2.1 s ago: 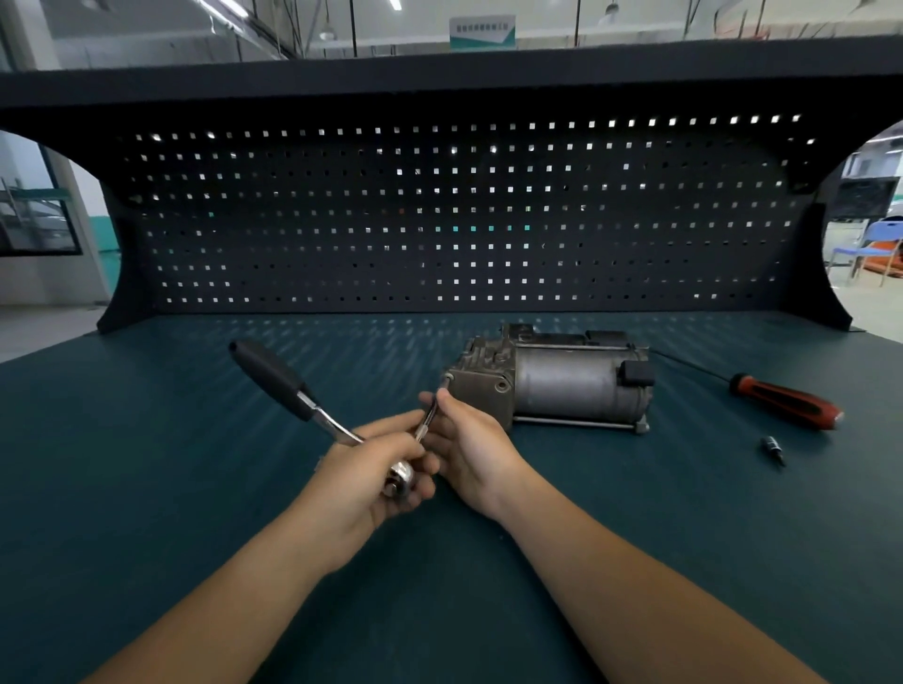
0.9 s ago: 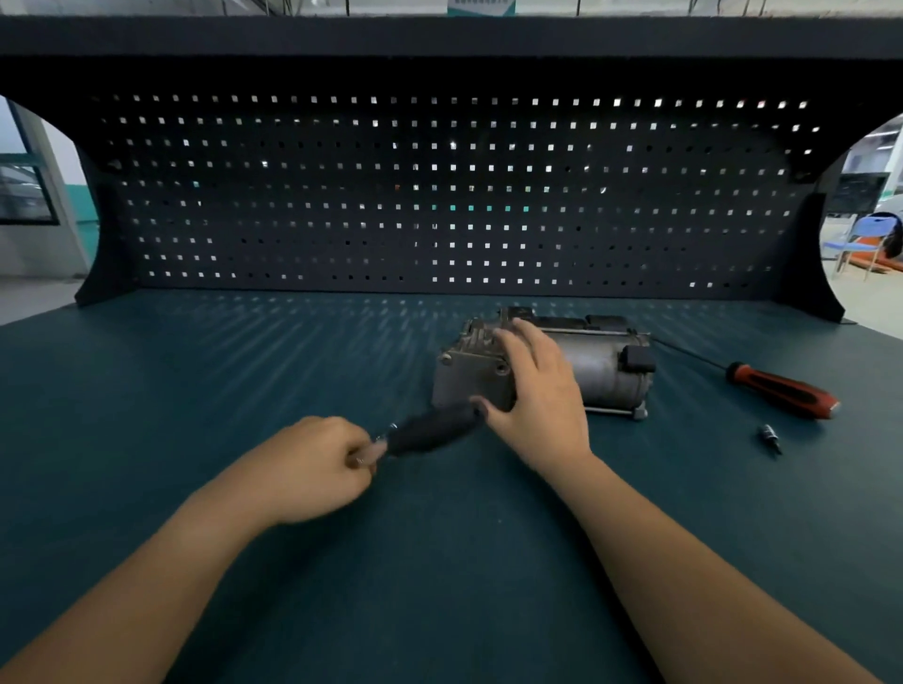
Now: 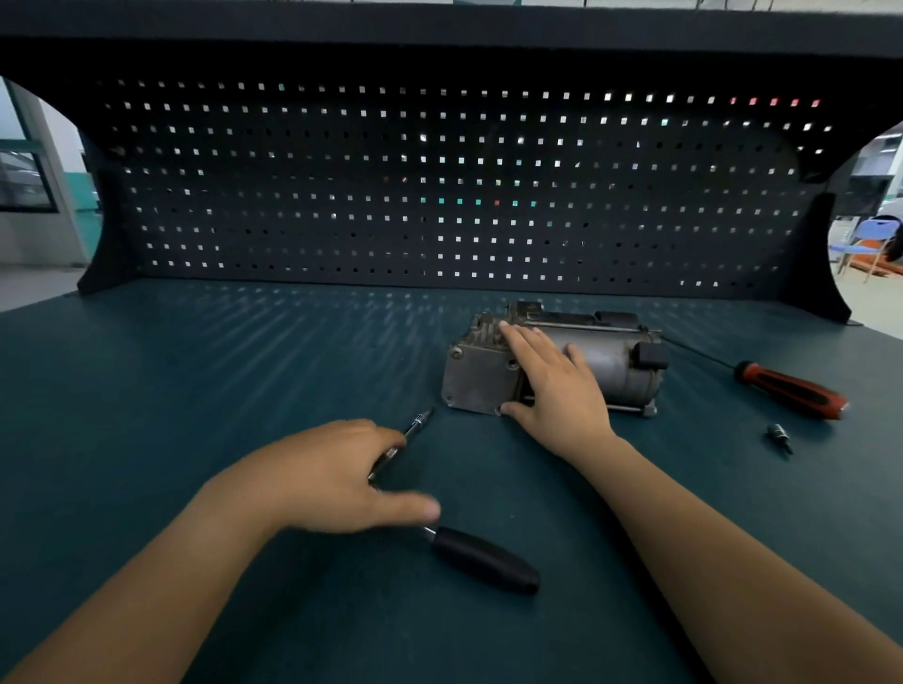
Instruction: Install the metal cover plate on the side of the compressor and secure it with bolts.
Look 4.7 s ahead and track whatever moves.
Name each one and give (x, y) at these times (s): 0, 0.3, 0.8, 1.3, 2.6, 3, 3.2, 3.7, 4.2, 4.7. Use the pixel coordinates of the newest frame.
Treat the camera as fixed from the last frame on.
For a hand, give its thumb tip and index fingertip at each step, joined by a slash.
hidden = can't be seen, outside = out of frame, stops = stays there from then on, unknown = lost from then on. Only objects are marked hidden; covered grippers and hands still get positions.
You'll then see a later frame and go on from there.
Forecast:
ratchet wrench with black handle: (427, 532) (474, 536) stops
small silver bolt: hidden (334, 431) (334, 431) (334, 431) (334, 431) (334, 431) (334, 431) (334, 431) (336, 430) (454, 423)
left hand: (446, 503)/(421, 465) (472, 374)/(445, 373) (521, 380)/(421, 365) (516, 381)/(434, 362) (509, 382)/(428, 360) (514, 386)/(421, 361) (493, 361)/(467, 356) (291, 398)/(303, 388) (333, 421)/(337, 420) (447, 423)/(455, 416)
right hand: (496, 397)/(502, 312) (532, 370)/(537, 297) (605, 368)/(637, 324) (617, 361)/(642, 329) (613, 361)/(640, 329) (613, 361)/(642, 327) (613, 361)/(643, 326) (614, 362)/(642, 324) (618, 363)/(671, 329) (451, 409)/(442, 421)

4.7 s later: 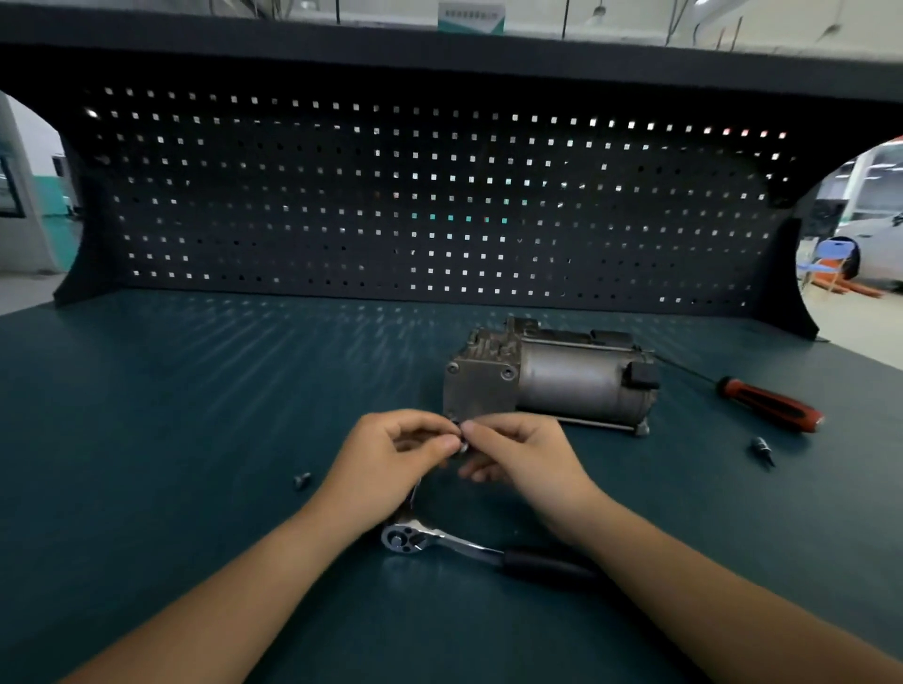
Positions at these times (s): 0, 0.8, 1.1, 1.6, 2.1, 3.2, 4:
ratchet wrench with black handle: (488, 556) (488, 556) (488, 556) (488, 556) (495, 535) (413, 449) (387, 443)
small silver bolt: (463, 441) (509, 381) stops
left hand: (456, 441)/(466, 434) (452, 438)/(469, 419) (458, 449)/(478, 450) (466, 454)/(484, 460) (535, 538)/(533, 510) (451, 391)/(480, 451) (486, 413)/(511, 431)
right hand: (458, 427)/(452, 439) (499, 391)/(500, 388) (509, 389)/(509, 386) (506, 376)/(508, 389) (505, 381)/(504, 400) (492, 401)/(470, 416) (492, 391)/(475, 410)

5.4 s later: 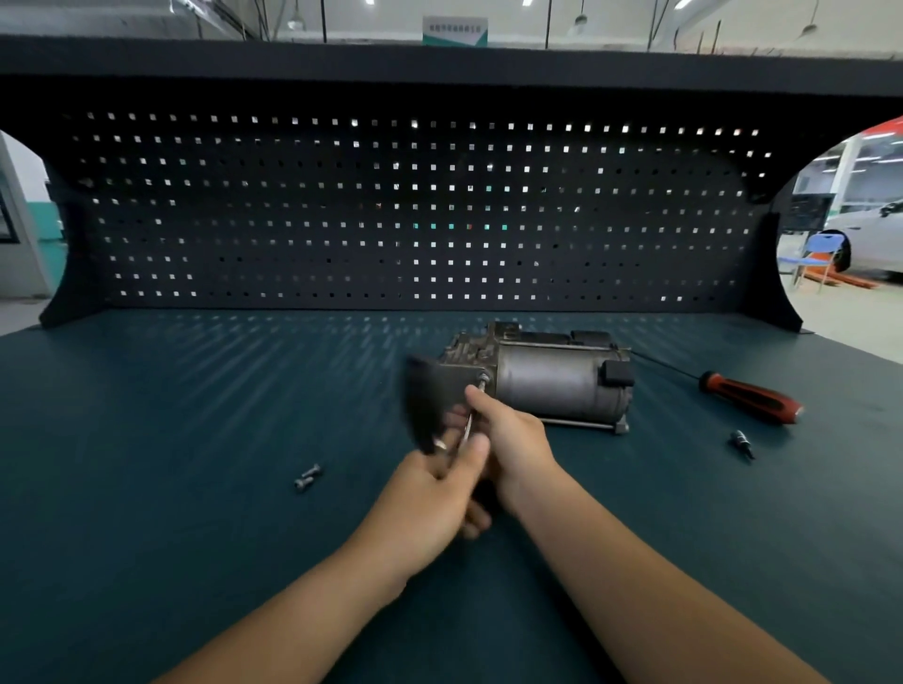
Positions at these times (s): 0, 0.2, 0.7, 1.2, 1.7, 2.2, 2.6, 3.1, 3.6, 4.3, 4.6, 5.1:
ratchet wrench with black handle: (437, 444) (338, 456) (483, 456) (422, 420) (338, 425) (513, 492) (373, 369) (500, 449) (338, 424) (350, 414) (429, 399) (447, 396)
left hand: (477, 427)/(492, 438) (424, 408)/(467, 420) (491, 428)/(482, 428) (460, 411)/(480, 427) (410, 384)/(469, 405) (486, 443)/(472, 396) (441, 397)/(468, 408) (497, 450)/(482, 426) (436, 405)/(438, 429) (462, 417)/(483, 430) (467, 431)/(475, 420) (485, 420)/(488, 409)

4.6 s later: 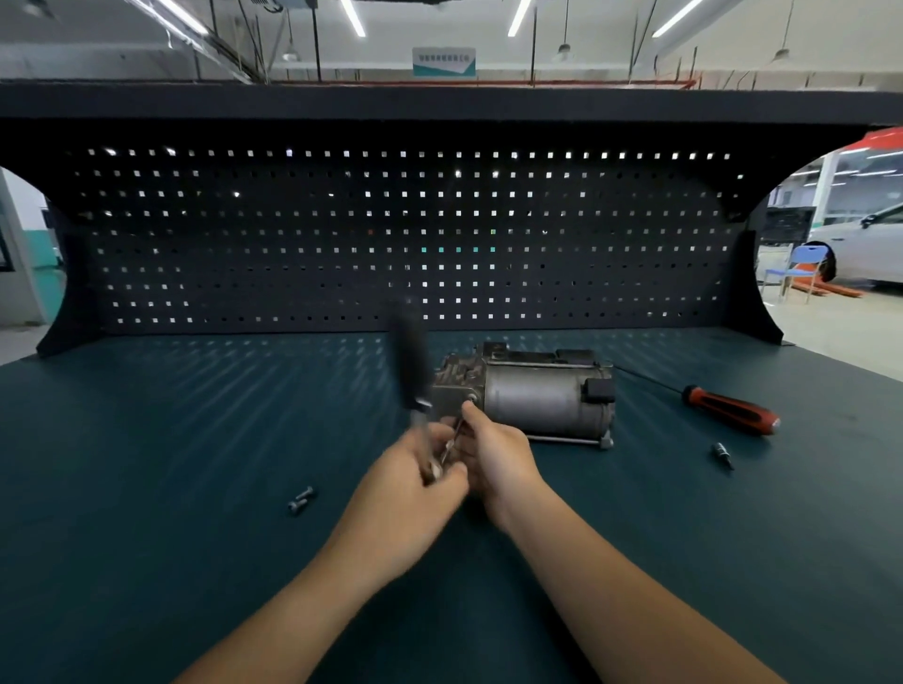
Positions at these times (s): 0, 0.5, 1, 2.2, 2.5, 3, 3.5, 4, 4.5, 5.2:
ratchet wrench with black handle: (419, 420) (437, 417) (485, 481) (497, 478) (387, 431) (491, 455) (332, 444) (491, 516) (344, 431) (329, 448)
left hand: (455, 451)/(463, 440) (472, 440)/(474, 429) (465, 472)/(448, 468) (486, 470)/(458, 409) (457, 433)/(486, 464) (472, 459)/(454, 423) (412, 421)/(454, 457) (473, 480)/(452, 428) (435, 413)/(469, 449) (389, 402)/(428, 434)

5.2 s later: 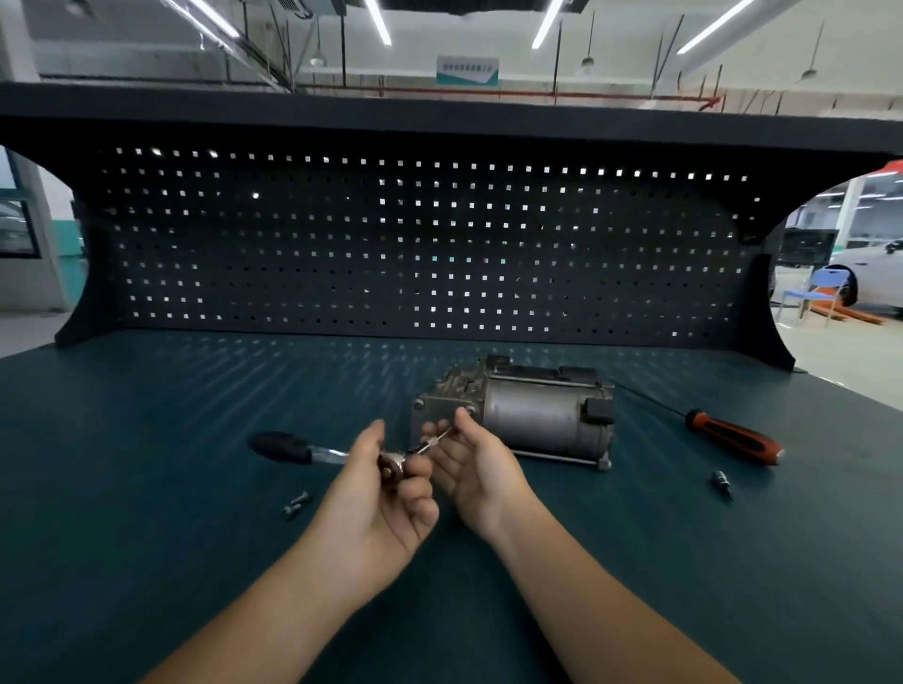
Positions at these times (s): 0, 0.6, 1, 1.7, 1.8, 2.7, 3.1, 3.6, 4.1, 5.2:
ratchet wrench with black handle: (325, 456) (516, 484) (352, 435) (340, 410) (324, 456) (412, 502) (330, 465) (355, 462) (375, 447) (141, 452)
left hand: (386, 413)/(423, 448) (494, 474)/(485, 422) (440, 424)/(472, 428) (398, 414)/(436, 440) (385, 420)/(420, 444) (452, 499)/(464, 470) (438, 439)/(456, 440) (456, 488)/(481, 431) (454, 490)/(496, 467) (246, 419)/(250, 409)
right hand: (448, 409)/(433, 425) (452, 416)/(442, 436) (452, 412)/(434, 430) (450, 412)/(437, 423) (449, 412)/(434, 421) (453, 424)/(432, 441) (456, 422)/(428, 439) (457, 414)/(431, 438) (457, 418)/(430, 429) (296, 504)/(302, 500)

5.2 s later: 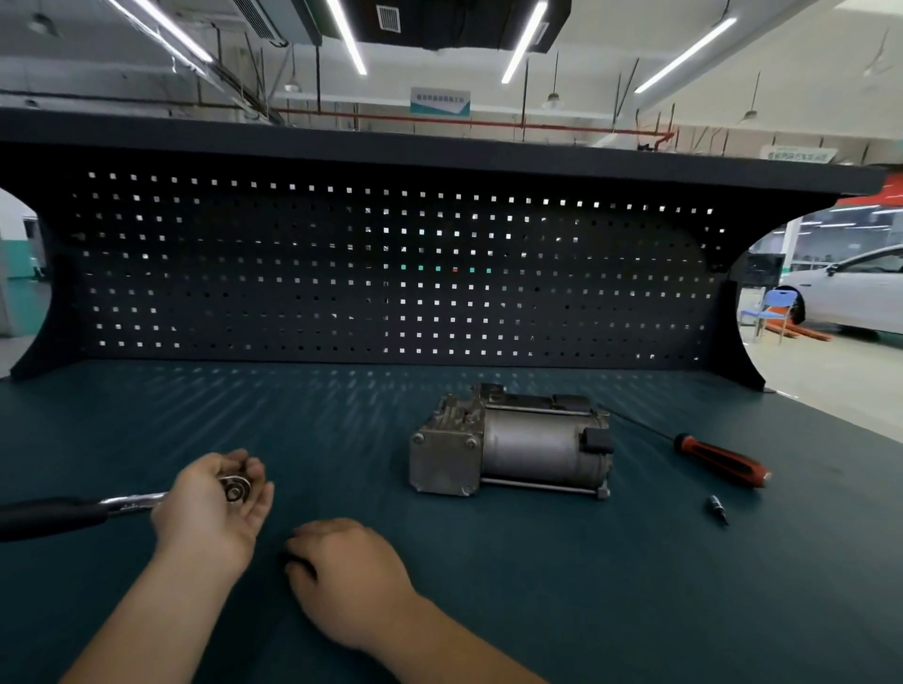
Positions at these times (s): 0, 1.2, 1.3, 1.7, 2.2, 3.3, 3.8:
ratchet wrench with black handle: (124, 503) (168, 496) (171, 495) (184, 494) (192, 497) (203, 488) (289, 448)
left hand: (238, 461)/(244, 451) (271, 477)/(277, 468) (272, 475)/(280, 465) (279, 482)/(288, 472) (289, 491)/(298, 479) (297, 490)/(307, 475) (338, 512)/(368, 489)
right hand: (293, 551)/(297, 545) (416, 487)/(410, 481) (421, 481)/(415, 474) (419, 474)/(430, 477) (418, 473)/(433, 488) (419, 475)/(429, 484) (427, 484)/(414, 504)

